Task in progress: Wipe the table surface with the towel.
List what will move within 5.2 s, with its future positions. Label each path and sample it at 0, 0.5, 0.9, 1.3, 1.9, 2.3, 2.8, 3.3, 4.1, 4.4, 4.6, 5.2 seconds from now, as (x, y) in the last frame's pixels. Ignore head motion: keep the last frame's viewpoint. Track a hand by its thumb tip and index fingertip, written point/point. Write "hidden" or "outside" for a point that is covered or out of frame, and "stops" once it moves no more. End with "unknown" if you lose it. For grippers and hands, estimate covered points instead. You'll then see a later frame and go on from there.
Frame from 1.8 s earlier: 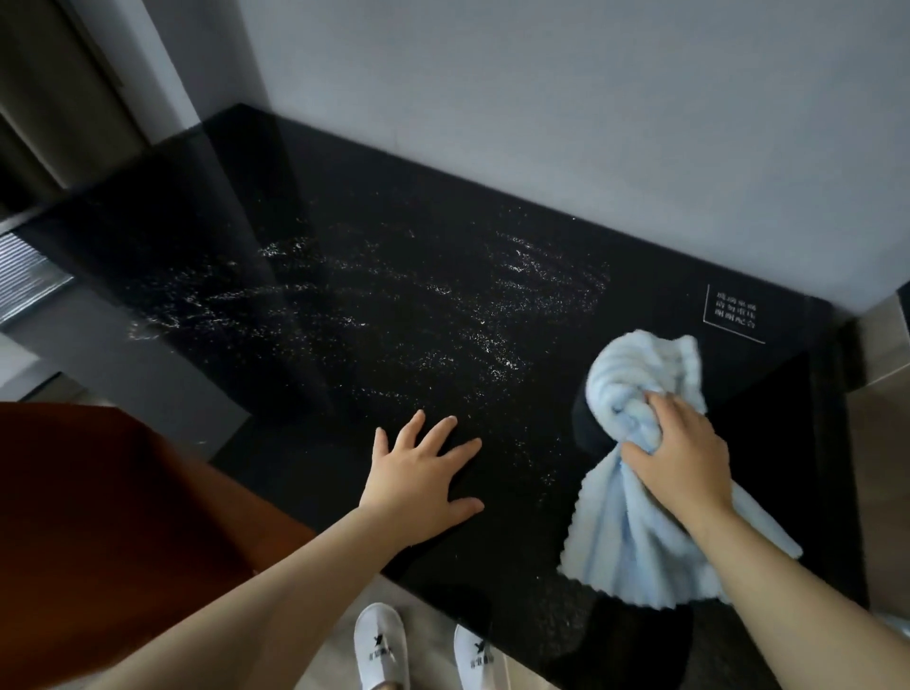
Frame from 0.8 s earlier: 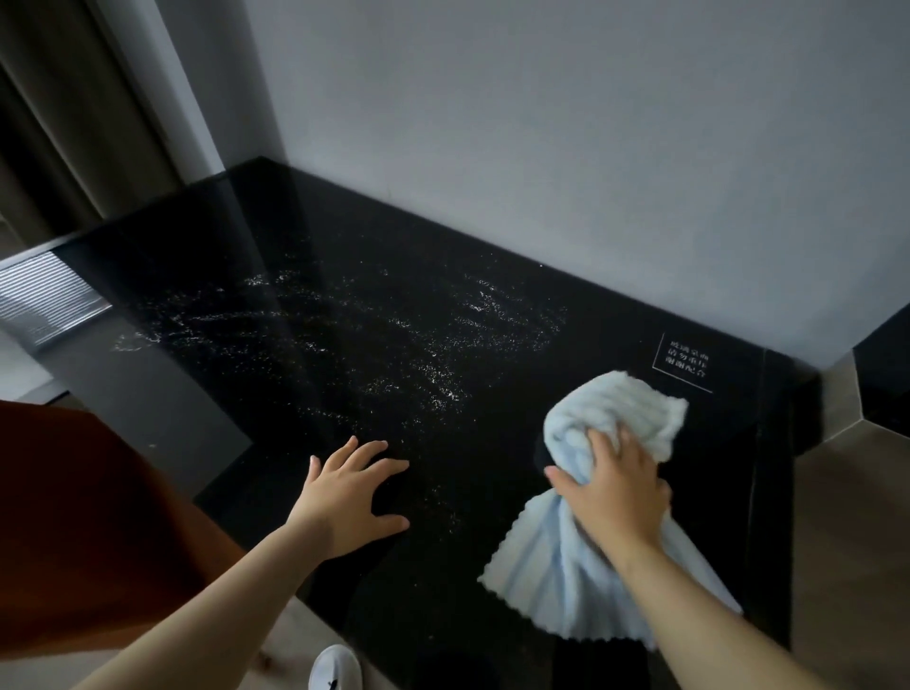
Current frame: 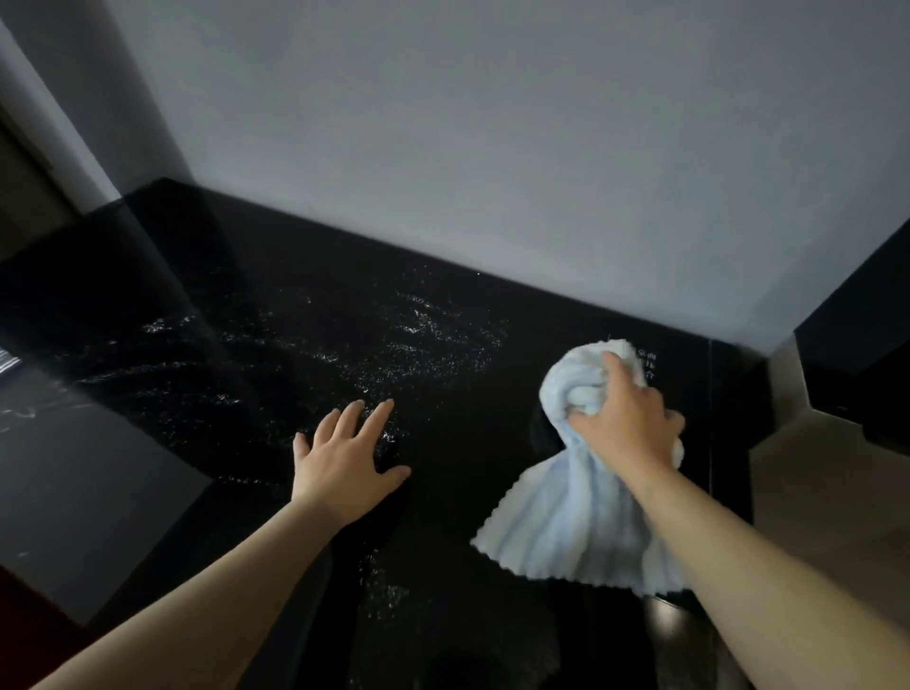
light blue striped towel: (594, 469) (630, 416) (522, 436) (534, 399) (542, 472) (692, 440) (657, 434) (655, 415) (640, 449) (509, 500) (563, 459) (504, 418)
left hand: (410, 460)/(383, 389) (431, 440)/(392, 377) (431, 440)/(394, 375) (431, 437)/(395, 374) (474, 379)/(462, 330) (546, 447)/(531, 388) (548, 444)/(531, 385) (547, 442)/(531, 384) (420, 435)/(409, 381) (393, 447)/(371, 395) (392, 454)/(373, 387) (380, 437)/(357, 372)
right hand: (568, 405)/(588, 371) (610, 365)/(633, 341) (487, 372)/(499, 355) (499, 344)/(511, 351) (540, 426)/(526, 396) (665, 404)/(710, 381) (619, 412)/(665, 366) (631, 395)/(639, 365) (616, 423)/(628, 390) (478, 495)/(477, 450) (531, 435)/(541, 386) (473, 405)/(467, 365)

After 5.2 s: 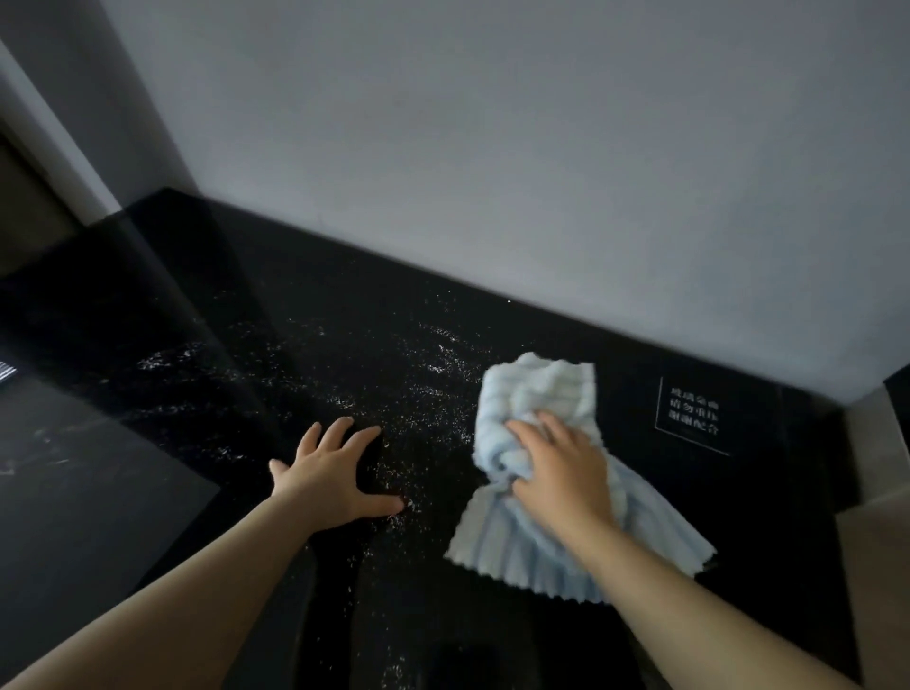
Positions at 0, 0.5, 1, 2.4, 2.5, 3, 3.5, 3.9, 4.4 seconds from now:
light blue striped towel: (547, 484) (544, 455) (568, 425) (585, 387) (578, 384) (607, 402) (529, 422) (593, 391) (596, 423)
left hand: (404, 503)/(376, 419) (378, 486)/(339, 400) (379, 483)/(341, 397) (379, 469)/(343, 394) (381, 468)/(344, 392) stops
right hand: (511, 466)/(503, 417) (502, 429)/(527, 410) (548, 384)/(551, 375) (559, 345)/(597, 321) (548, 352)/(587, 330) (579, 355)/(610, 336) (509, 333)/(529, 328) (617, 303)/(647, 310) (598, 329)/(608, 321)

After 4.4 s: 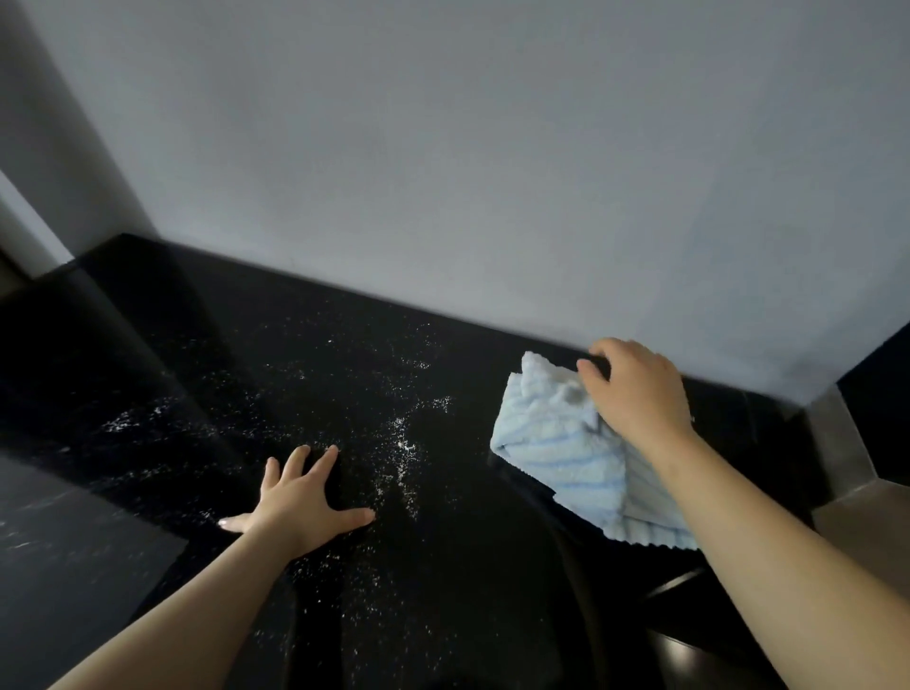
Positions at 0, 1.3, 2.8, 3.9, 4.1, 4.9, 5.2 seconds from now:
light blue striped towel: (586, 448) (573, 470) (513, 418) (624, 483) (556, 535) (672, 601) outside
left hand: (376, 508)/(331, 437) (376, 508)/(330, 436) (381, 504)/(335, 436) (358, 547)/(337, 494) (353, 584)/(338, 527) outside/(347, 620) outside/(343, 649)
right hand: (580, 357)/(587, 348) (538, 469)/(537, 407) (505, 410)/(500, 380) (585, 480)/(606, 438) (510, 544)/(525, 495) (623, 567)/(648, 514) outside

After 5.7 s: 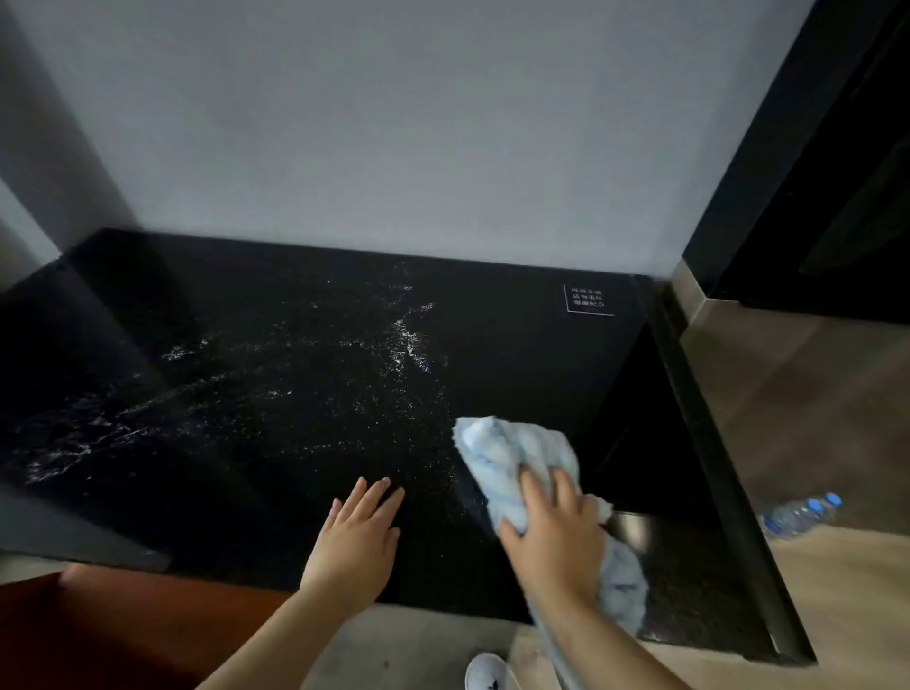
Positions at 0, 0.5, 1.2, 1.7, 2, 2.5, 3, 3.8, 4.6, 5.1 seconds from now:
light blue striped towel: (543, 512) (525, 550) (487, 564) (726, 505) (728, 427) (788, 424) (750, 387) (506, 425) (479, 526) (522, 523)
left hand: (395, 513)/(398, 470) (373, 541)/(382, 493) (371, 513)/(380, 479) (507, 483)/(509, 441) (544, 450)/(539, 413) (563, 434)/(546, 397) (540, 421)/(529, 392) (349, 484)/(328, 440) (289, 542)/(286, 484) (288, 546)/(287, 488)
right hand: (497, 550)/(515, 495) (467, 593)/(497, 525) (449, 600)/(471, 527) (699, 504)/(739, 470) (711, 431)/(747, 390) (777, 419)/(818, 409) (733, 402)/(761, 374) (501, 432)/(506, 388) (455, 553)/(489, 506) (513, 526)/(547, 483)

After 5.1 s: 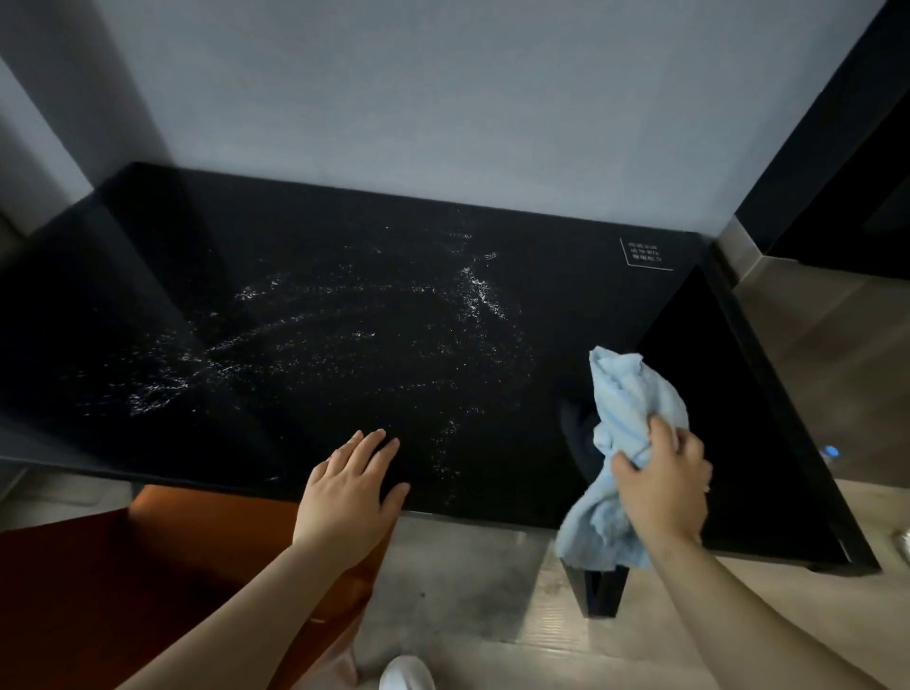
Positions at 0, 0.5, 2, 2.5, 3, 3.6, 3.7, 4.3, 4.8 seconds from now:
light blue striped towel: (623, 455) (599, 450) (511, 354) (507, 335) (537, 331) (515, 301) (506, 297) (563, 276) (550, 298)
left hand: (406, 473)/(395, 422) (398, 481)/(391, 431) (400, 373)/(398, 330) (422, 343)/(375, 311) (437, 332)/(383, 297) (416, 313)/(380, 299) (417, 315)/(381, 294) (407, 294)/(367, 276) (409, 305)/(379, 284)
right hand: (615, 457)/(646, 420) (606, 444)/(624, 407) (520, 349)/(523, 319) (510, 324)/(510, 281) (493, 327)/(488, 314) (477, 281)/(462, 266) (471, 272)/(458, 258) (547, 255)/(549, 232) (533, 280)/(540, 258)

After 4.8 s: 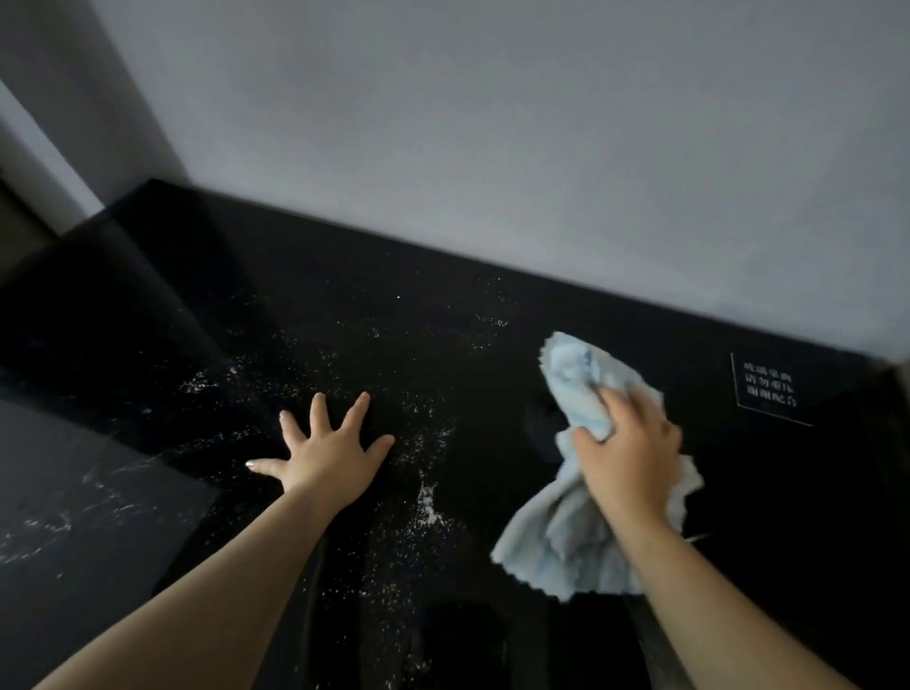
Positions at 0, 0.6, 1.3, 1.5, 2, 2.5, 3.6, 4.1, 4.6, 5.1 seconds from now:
light blue striped towel: (597, 462) (620, 372) (541, 313) (514, 340) (519, 346) (512, 408) (462, 589) (446, 640) outside outside
left hand: (392, 430)/(363, 388) (412, 394)/(367, 345) (410, 394)/(366, 341) (410, 395)/(366, 341) (410, 395)/(367, 343) (339, 427)/(336, 395) (299, 557)/(283, 503) (299, 567)/(289, 511) (224, 642)/(259, 577) (200, 669)/(229, 594)
right hand: (575, 429)/(593, 392) (597, 337)/(633, 309) (510, 286)/(506, 260) (469, 324)/(444, 302) (475, 323)/(459, 294) (468, 382)/(458, 347) (398, 554)/(388, 501) (388, 605)/(393, 540) (353, 629)/(385, 564) outside

